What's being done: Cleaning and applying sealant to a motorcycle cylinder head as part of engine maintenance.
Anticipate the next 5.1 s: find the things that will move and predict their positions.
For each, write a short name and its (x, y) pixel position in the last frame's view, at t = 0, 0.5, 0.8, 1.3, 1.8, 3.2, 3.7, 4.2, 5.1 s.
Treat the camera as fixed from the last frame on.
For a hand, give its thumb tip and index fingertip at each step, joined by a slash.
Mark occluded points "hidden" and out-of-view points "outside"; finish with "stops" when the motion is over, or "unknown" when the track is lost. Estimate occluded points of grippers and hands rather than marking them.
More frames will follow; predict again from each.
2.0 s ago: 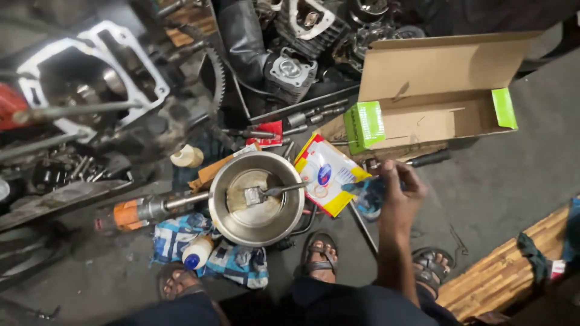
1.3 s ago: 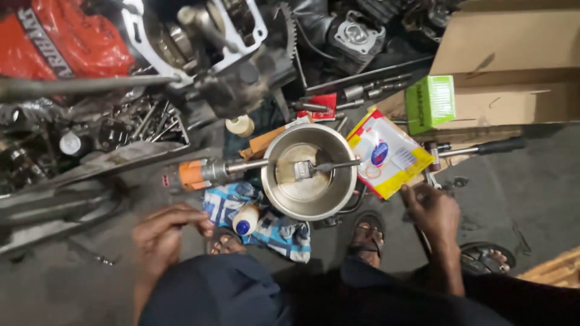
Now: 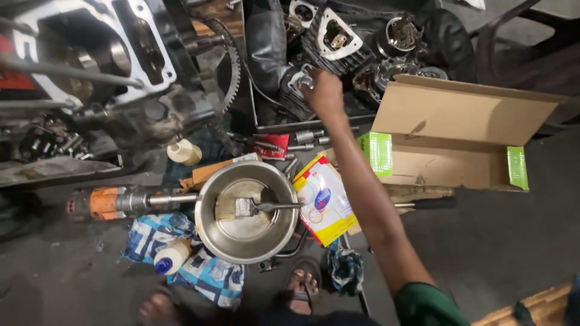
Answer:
small silver piston: (303, 81) (292, 74) (287, 68) (285, 72) (164, 230) (197, 201) (192, 206) (196, 200) (205, 203)
paintbrush with dark and red handle: (261, 207) (261, 207) (261, 207) (261, 207) (261, 207) (258, 209) (252, 209) (238, 203) (256, 203)
right hand: (299, 84)/(308, 73) (305, 75)/(309, 58) (306, 72)/(310, 54) (308, 66)/(308, 53) (226, 225)/(234, 213) (246, 213)/(250, 201) (247, 210)/(249, 198) (238, 209)/(237, 199) (246, 203)/(245, 192)

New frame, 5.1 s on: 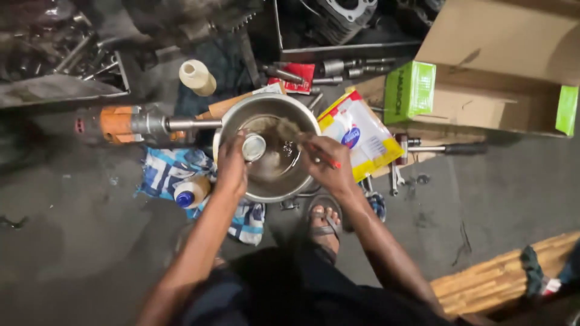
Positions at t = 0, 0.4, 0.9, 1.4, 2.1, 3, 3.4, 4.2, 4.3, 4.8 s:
small silver piston: (253, 147) (251, 141) (249, 148) (254, 155) (249, 149) (250, 159) (252, 148) (253, 152) (258, 161) (249, 159)
paintbrush with dark and red handle: (310, 149) (305, 158) (298, 164) (308, 165) (298, 165) (293, 164) (297, 155) (304, 171) (309, 157) (297, 164)
left hand: (241, 130)/(242, 126) (240, 124)/(248, 125) (237, 130)/(244, 126) (246, 137)/(244, 133) (242, 134)/(247, 133) (240, 140)/(246, 135) (243, 136)/(256, 136) (244, 140)/(251, 136) (243, 134)/(254, 134) (242, 135)/(251, 138)
right hand: (297, 148)/(295, 136) (294, 168)/(292, 157) (286, 165)/(287, 152) (289, 165)/(290, 153) (291, 176)/(287, 165) (288, 165)/(285, 155) (291, 167)/(290, 155) (289, 169)/(291, 155) (294, 160)/(296, 148) (291, 170)/(286, 158)

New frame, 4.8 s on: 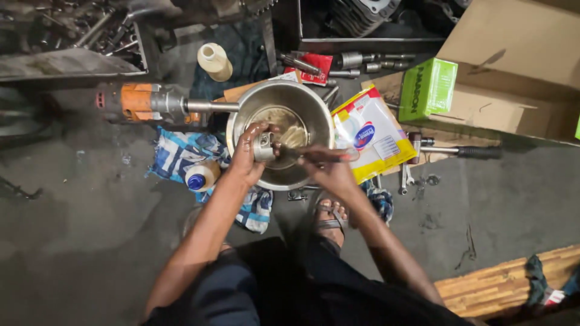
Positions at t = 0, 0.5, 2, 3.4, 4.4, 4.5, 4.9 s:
small silver piston: (264, 147) (273, 145) (269, 132) (270, 126) (269, 128) (269, 137) (276, 140)
paintbrush with dark and red handle: (313, 155) (331, 152) (332, 167) (321, 148) (329, 149) (329, 154) (324, 163)
left hand: (259, 122)/(267, 126) (271, 123)/(280, 127) (258, 114)/(271, 117) (265, 117)/(272, 119) (256, 112)/(263, 115) (261, 114)/(268, 113) (261, 113)/(275, 115)
right hand: (305, 160)/(302, 148) (305, 159)/(309, 147) (320, 162)/(322, 152) (310, 155)/(312, 145) (316, 152)/(320, 141) (315, 154)/(319, 145) (306, 156)/(312, 140)

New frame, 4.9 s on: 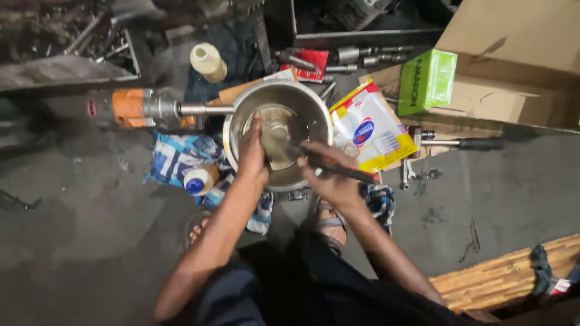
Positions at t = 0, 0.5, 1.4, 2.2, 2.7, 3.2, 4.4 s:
small silver piston: (273, 140) (273, 135) (264, 145) (265, 140) (265, 144) (267, 141) (274, 160)
paintbrush with dark and red handle: (322, 162) (318, 151) (310, 184) (333, 173) (325, 167) (342, 169) (316, 183)
left hand: (256, 114)/(271, 115) (263, 123)/(267, 118) (258, 126)/(268, 124) (255, 123)/(263, 120) (255, 126)/(265, 124) (256, 124)/(265, 124) (262, 145)/(272, 143)
right hand: (303, 156)/(308, 140) (293, 144)/(298, 125) (284, 179)/(275, 156) (297, 150)/(295, 133) (283, 159)/(284, 147) (301, 145)/(302, 136) (289, 175)/(289, 152)

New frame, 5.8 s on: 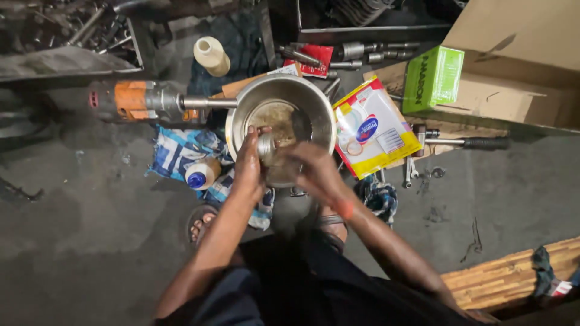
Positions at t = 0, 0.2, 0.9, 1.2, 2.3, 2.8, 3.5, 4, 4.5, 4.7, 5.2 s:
small silver piston: (266, 147) (261, 144) (249, 135) (251, 133) (285, 133) (280, 128) (273, 130) (274, 134) (280, 129) (283, 128) (279, 116)
paintbrush with dark and red handle: (313, 179) (327, 126) (309, 112) stops
squeeze bottle with blue nozzle: (202, 174) (202, 174) (234, 201) (247, 212) (321, 130) (301, 121) (314, 131) (313, 130) (311, 134) (314, 135) (319, 129)
left hand: (252, 130)/(269, 128) (262, 136)/(263, 126) (250, 123)/(258, 113) (249, 112)/(259, 112) (281, 115)/(288, 114) (276, 115)/(281, 110) (268, 114)/(273, 113) (267, 114)/(277, 118) (273, 111)/(281, 115) (278, 116)/(282, 109) (281, 120)/(271, 100)
right hand: (286, 173)/(282, 153) (301, 137)/(307, 122) (210, 194)/(208, 167) (247, 226)/(240, 193) (338, 143)/(331, 104) (332, 115)/(317, 100) (353, 129)/(316, 98) (348, 120)/(315, 98) (344, 141)/(313, 108) (348, 124)/(317, 104) (356, 117)/(324, 99)

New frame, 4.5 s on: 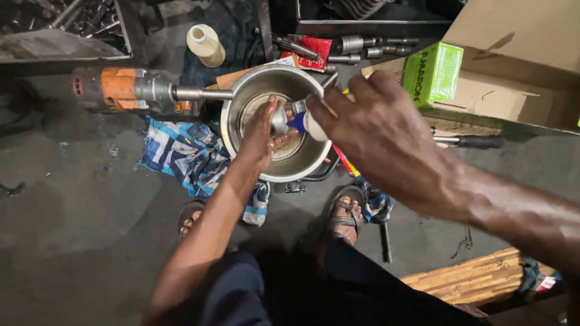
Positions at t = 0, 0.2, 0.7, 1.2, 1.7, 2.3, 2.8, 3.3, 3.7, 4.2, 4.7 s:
small silver piston: (279, 120) (282, 118) (279, 105) (284, 113) (288, 119) (288, 131) (282, 135) (288, 120) (285, 118) (281, 127) (294, 121)
squeeze bottle with blue nozzle: (317, 124) (320, 125) (325, 119) (332, 117) (333, 127) (332, 131) (328, 130) (343, 122) (349, 127) (367, 138) (353, 127)
left hand: (273, 101)/(281, 105) (278, 106)/(282, 99) (281, 110)/(271, 89) (273, 106)/(279, 98) (279, 107)/(280, 98) (270, 105)/(289, 108) (273, 105)/(300, 113) (284, 103)/(291, 106) (287, 105)/(286, 97) (291, 132)/(287, 109) (282, 108)/(294, 105)
right hand: (349, 133)/(318, 97) (354, 115)/(323, 93) (362, 109)/(330, 88) (367, 112)/(334, 88) (369, 121)/(338, 95) (369, 122)/(330, 100) (360, 123)/(328, 100) (378, 121)/(344, 95) (382, 127)/(351, 97) (379, 148)/(367, 111) (384, 131)/(352, 104)

